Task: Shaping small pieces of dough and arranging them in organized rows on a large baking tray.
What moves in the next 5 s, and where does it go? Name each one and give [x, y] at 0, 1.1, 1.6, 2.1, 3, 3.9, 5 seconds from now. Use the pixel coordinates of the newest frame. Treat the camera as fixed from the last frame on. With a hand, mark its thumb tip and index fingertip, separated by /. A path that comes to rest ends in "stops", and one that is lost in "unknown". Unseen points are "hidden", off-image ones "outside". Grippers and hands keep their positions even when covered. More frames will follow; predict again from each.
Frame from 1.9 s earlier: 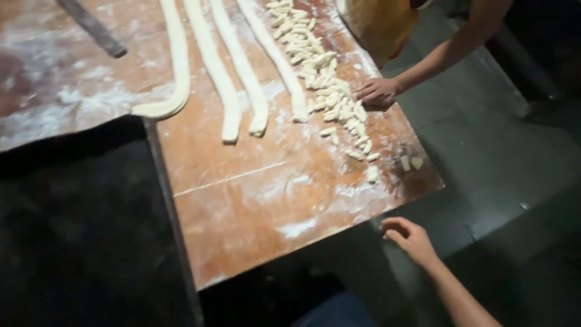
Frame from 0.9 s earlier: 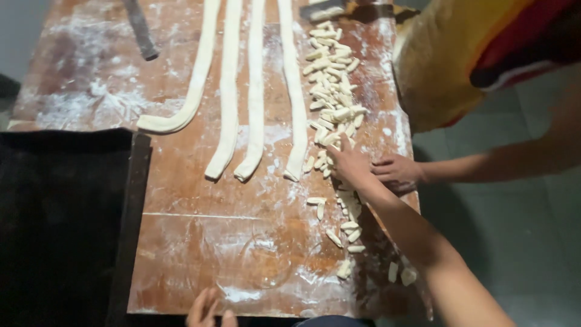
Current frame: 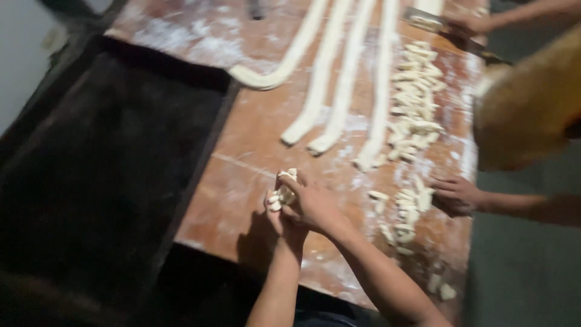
handful of cut dough pieces: [283, 190] [94, 297] [119, 289] [127, 249] [148, 257] [169, 267] [72, 254]
small dough piece: hidden [113, 199] [125, 209] [136, 218] stops
small dough piece: hidden hidden hidden hidden [76, 214] hidden [113, 210]
left hand: [273, 193]/[287, 176] [56, 309]/[57, 286] [84, 299]/[79, 280] [88, 273]/[95, 244] [120, 280]/[134, 246] [145, 280]/[153, 250] [28, 279]/[38, 240]
right hand: [290, 210]/[285, 178] [102, 214]/[97, 213] [163, 206]/[158, 208] [100, 206]/[99, 204] [80, 218]/[79, 212] [119, 212]/[106, 209] [108, 198]/[95, 196]

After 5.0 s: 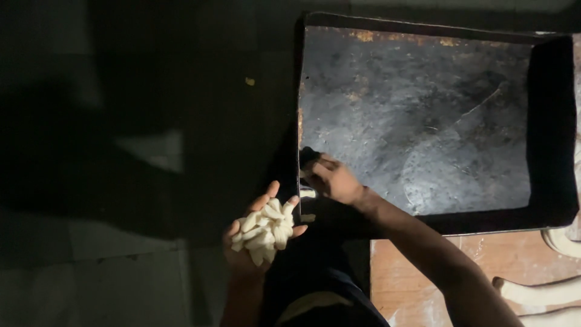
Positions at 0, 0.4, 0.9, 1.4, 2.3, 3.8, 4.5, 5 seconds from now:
handful of cut dough pieces: [265, 230] [265, 225] [263, 219] [264, 214] [262, 206] [245, 206] [239, 216] [241, 217]
small dough piece: [304, 174] [290, 185] stops
small dough piece: hidden [291, 196] [310, 164] [296, 150] [298, 152] [298, 152] [295, 152] [298, 160]
left hand: [231, 226]/[267, 199] [233, 223]/[265, 196] [232, 211]/[256, 185] [230, 207]/[258, 180] [228, 201]/[252, 171] [212, 206]/[234, 178] [209, 214]/[226, 182] [209, 212]/[228, 181]
right hand: [310, 180]/[307, 169] [305, 208]/[302, 190] [312, 167]/[309, 157] [301, 158]/[299, 140] [303, 137]/[300, 121] [306, 153]/[299, 125] [306, 191]/[297, 171] [309, 145]/[305, 122]

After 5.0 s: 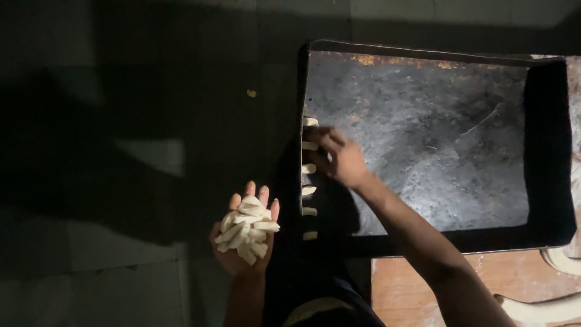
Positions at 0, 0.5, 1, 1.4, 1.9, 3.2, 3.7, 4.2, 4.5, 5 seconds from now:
handful of cut dough pieces: [247, 230] [268, 227] [276, 214] [270, 218] [263, 223] [254, 224] stops
small dough piece: hidden hidden [271, 261] [306, 135] [321, 88] [302, 62] stops
left hand: [217, 225]/[236, 194] [238, 234]/[256, 195] [247, 211]/[270, 176] [238, 210]/[263, 177] [248, 215]/[255, 206] [232, 215]/[248, 186] [229, 216]/[248, 187] stops
right hand: [313, 162]/[309, 140] [321, 194]/[316, 170] [306, 218]/[302, 195] [339, 132]/[332, 123] [345, 93]/[349, 77] [318, 144]/[315, 125] [315, 147]/[311, 123] [312, 156]/[308, 136] [313, 184]/[305, 165] [312, 195]/[306, 178]

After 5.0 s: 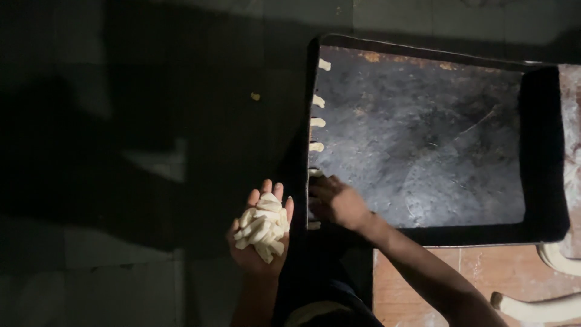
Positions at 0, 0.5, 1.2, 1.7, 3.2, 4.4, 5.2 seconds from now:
handful of cut dough pieces: [261, 227] [261, 230] [257, 245] [252, 241] [258, 245] [274, 245] [284, 246]
small dough piece: [315, 172] [315, 172] [315, 172] [315, 172] [309, 181] [302, 187] [302, 187]
small dough piece: [319, 101] [319, 101] [321, 98] [323, 96] [305, 108] stops
left hand: [232, 223]/[255, 191] [232, 227]/[254, 194] [233, 228]/[245, 215] [232, 228]/[237, 228] [229, 241]/[249, 208] [245, 242]/[267, 210] [261, 236]/[288, 209]
right hand: [315, 203]/[309, 185] [312, 200]/[308, 187] [323, 108]/[321, 96] [328, 102]/[323, 90] [313, 191]/[309, 176] [317, 242]/[310, 227] [323, 228]/[319, 217]

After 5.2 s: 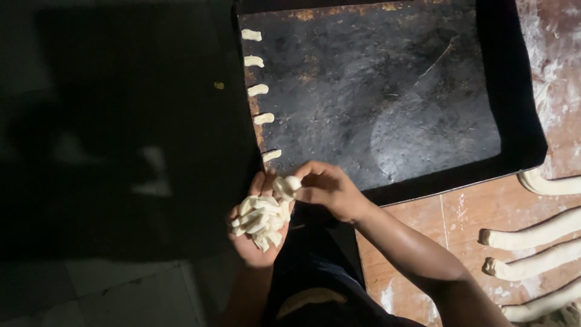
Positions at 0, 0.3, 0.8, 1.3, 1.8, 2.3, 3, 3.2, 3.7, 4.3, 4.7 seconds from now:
handful of cut dough pieces: [261, 221] [268, 220] [235, 224] [237, 225] [239, 228] [263, 227] [260, 225] [262, 220] [269, 215] [269, 213] [270, 209]
small dough piece: [282, 189] [303, 221] [299, 198] [302, 203] [291, 225] stops
small dough piece: [292, 183] [298, 191] [311, 192] [306, 190] [301, 187] [295, 192] [278, 206] stops
small dough piece: hidden hidden hidden hidden hidden hidden hidden hidden hidden [275, 125] [262, 138]
left hand: [234, 213]/[261, 182] [239, 209]/[266, 178] [208, 219]/[226, 185] [209, 220]/[227, 187] [211, 220]/[231, 185] [238, 217]/[247, 219] [229, 218]/[255, 176] [234, 213]/[257, 173] [247, 204]/[269, 174] [243, 201]/[271, 172] [243, 199]/[272, 164]
right hand: [298, 198]/[294, 188] [313, 197]/[307, 190] [322, 196]/[317, 190] [313, 203]/[305, 198] [317, 192]/[310, 186] [284, 212]/[270, 194] [298, 169]/[292, 159] [299, 195]/[294, 183] [294, 214]/[284, 203] [300, 127]/[296, 114] [301, 138]/[295, 125]

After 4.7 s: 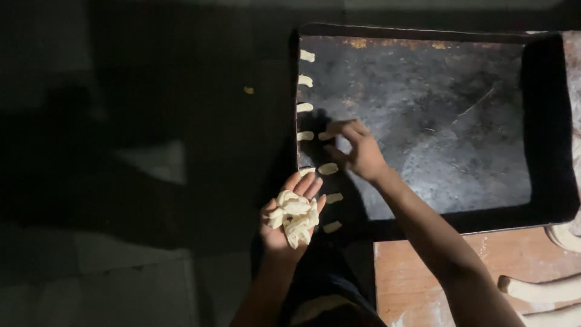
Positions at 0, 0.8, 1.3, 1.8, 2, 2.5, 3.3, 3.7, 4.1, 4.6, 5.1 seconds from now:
handful of cut dough pieces: [294, 216] [292, 220] [300, 212] [315, 224] [266, 254] [256, 252] [275, 217] [278, 217] [284, 227] [275, 224] [269, 223]
small dough piece: [328, 169] [328, 169] [328, 169] [328, 169] [328, 169] [314, 170] [317, 186] stops
small dough piece: hidden hidden hidden hidden hidden [317, 167] [312, 97] stops
small dough piece: hidden hidden hidden hidden hidden hidden hidden [325, 190] [317, 74] [308, 72] [308, 72]
small dough piece: hidden hidden hidden hidden hidden hidden hidden [300, 207] [306, 217] [300, 213] [331, 152]
left hand: [270, 202]/[300, 173] [267, 200]/[298, 170] [283, 199]/[304, 169] [296, 209]/[324, 187] [253, 233]/[283, 209] [238, 230]/[266, 207] [249, 202]/[277, 165] [253, 206]/[276, 169] [254, 210]/[284, 174] [248, 210]/[276, 171] [246, 212]/[269, 170]
right hand: [330, 152]/[327, 139] [325, 123]/[318, 106] [317, 211]/[300, 184] [332, 172]/[323, 163] [335, 173]/[330, 164] [315, 172]/[315, 164] [326, 165]/[326, 158] [331, 179]/[321, 164] [321, 86]/[319, 75] [330, 125]/[321, 118] [333, 153]/[327, 145]

